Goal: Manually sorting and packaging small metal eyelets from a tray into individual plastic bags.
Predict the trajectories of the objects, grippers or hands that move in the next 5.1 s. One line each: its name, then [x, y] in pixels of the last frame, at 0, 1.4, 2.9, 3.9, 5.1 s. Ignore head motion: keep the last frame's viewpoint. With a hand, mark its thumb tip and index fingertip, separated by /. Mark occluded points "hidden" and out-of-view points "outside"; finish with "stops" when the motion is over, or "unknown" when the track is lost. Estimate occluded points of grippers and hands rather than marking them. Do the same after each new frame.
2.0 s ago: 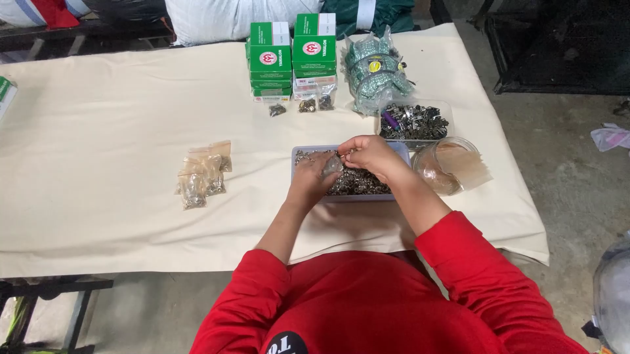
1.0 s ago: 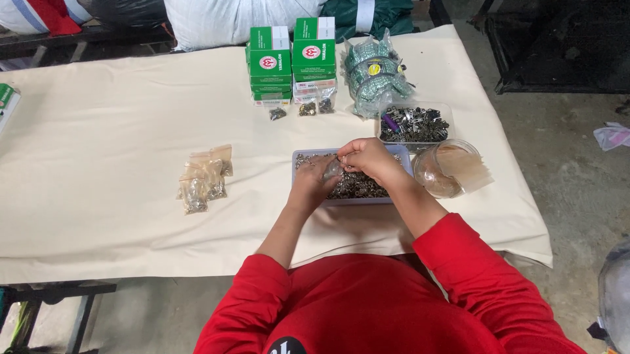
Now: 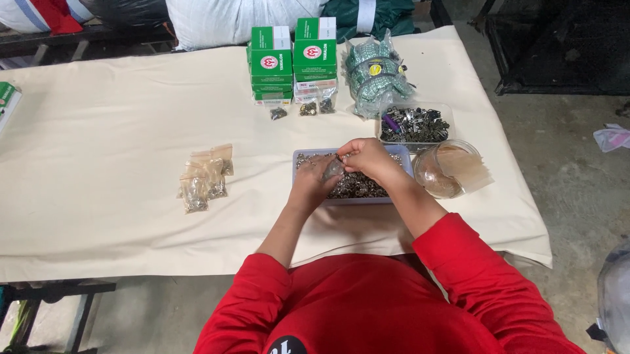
right hand: [345, 161]/[339, 151] [345, 161]/[337, 151] [362, 162]/[350, 147] [353, 160]/[347, 148] [349, 164]/[336, 152]

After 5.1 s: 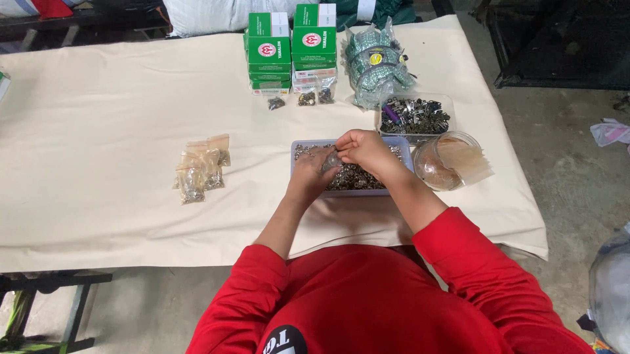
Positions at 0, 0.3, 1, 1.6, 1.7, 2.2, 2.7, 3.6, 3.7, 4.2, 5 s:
handful of metal eyelets: hidden hidden hidden [357, 155] [353, 153] [340, 152] [340, 150] [340, 150] [342, 150] [339, 153] hidden
right hand: [349, 156]/[336, 143] [363, 139]/[354, 133] [362, 170]/[357, 161] [358, 151]/[355, 146] [354, 151]/[351, 146] [341, 150]/[337, 145] [343, 147]/[340, 142] [342, 149]/[339, 145] [345, 148]/[343, 143] [340, 153]/[338, 148] [347, 153]/[334, 147]

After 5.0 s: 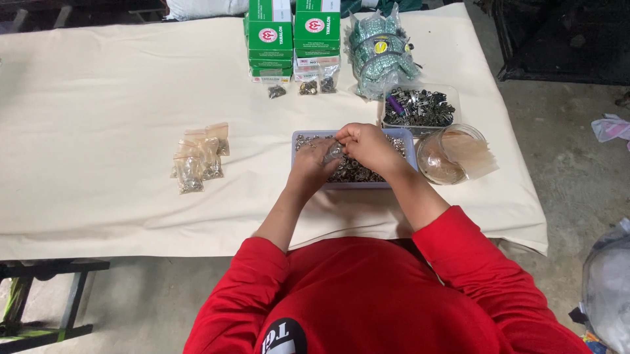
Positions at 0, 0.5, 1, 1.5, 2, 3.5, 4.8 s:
small clear zip bag: [333, 152] [332, 145] [340, 146] [340, 147] [266, 152] [201, 171] [201, 171]
small clear zip bag: hidden hidden hidden hidden hidden [381, 149] [349, 183]
left hand: [340, 159]/[335, 139] [332, 145]/[328, 124] [350, 161]/[350, 145] [360, 173]/[361, 153] [272, 160]/[274, 152] [345, 175]/[361, 161] [352, 187]/[350, 181]
right hand: [350, 144]/[336, 138] [344, 141]/[342, 139] [343, 132]/[347, 107] [342, 137]/[342, 140] [375, 163]/[368, 152] [393, 177]/[389, 159] [362, 188]/[357, 178]

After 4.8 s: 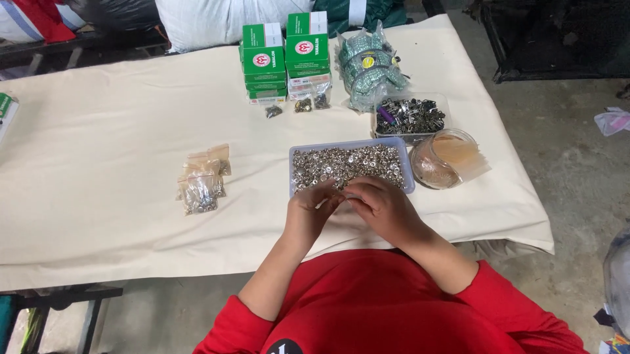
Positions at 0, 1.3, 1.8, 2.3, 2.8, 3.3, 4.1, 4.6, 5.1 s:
small clear zip bag: [340, 195] [360, 224] [351, 234] [343, 243] [334, 253] [317, 160] [323, 162] [326, 163] [330, 166]
left hand: [343, 198]/[342, 192] [361, 227]/[366, 224] [359, 226]/[364, 223] [350, 256]/[363, 228] [347, 257]/[354, 240] [324, 167]/[317, 147] [333, 167]/[322, 144] [334, 171]/[325, 148] [336, 173]/[329, 152]
right hand: [352, 199]/[346, 189] [366, 225]/[362, 225] [362, 238]/[356, 239] [341, 252]/[346, 256] [349, 236]/[342, 240] [335, 189]/[327, 164] [352, 160]/[347, 154] [356, 153]/[354, 145] [360, 156]/[354, 149]

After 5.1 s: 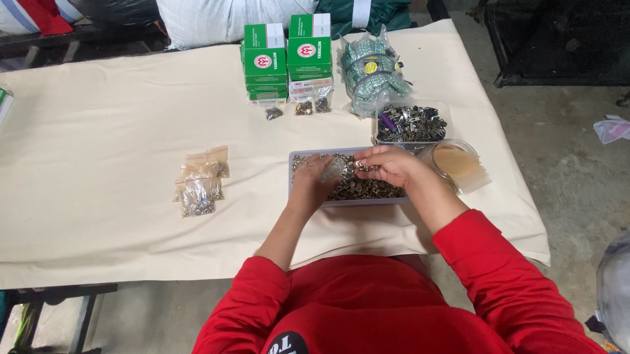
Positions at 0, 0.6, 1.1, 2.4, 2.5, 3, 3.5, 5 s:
handful of metal eyelets: [361, 165] [348, 163] [357, 156] [346, 157] [347, 158] [356, 157] [344, 156] [367, 155]
right hand: [362, 163]/[356, 156] [347, 161]/[341, 155] [358, 159]/[351, 148] [347, 158]/[339, 152] [348, 157]/[341, 151] [352, 151]/[344, 144] [346, 159]/[338, 151] [362, 152]/[355, 142]

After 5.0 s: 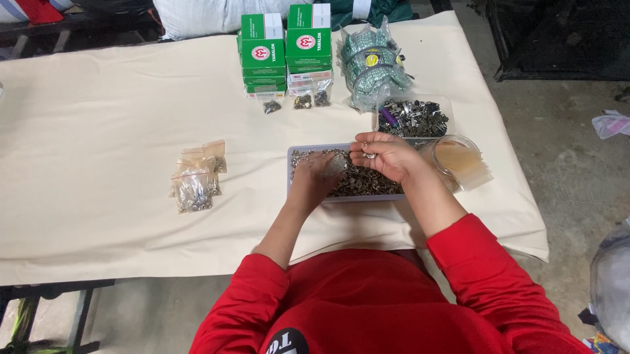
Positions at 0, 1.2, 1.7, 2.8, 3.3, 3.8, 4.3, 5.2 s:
handful of metal eyelets: [368, 151] [349, 151] [369, 151] [347, 152] [361, 148] [349, 153] [350, 154] [363, 155]
right hand: [363, 149]/[357, 138] [354, 152]/[342, 146] [366, 140]/[360, 138] [348, 159]/[339, 151] [359, 154]/[349, 142] [349, 159]/[339, 147] [349, 152]/[341, 144] [360, 148]/[353, 139]

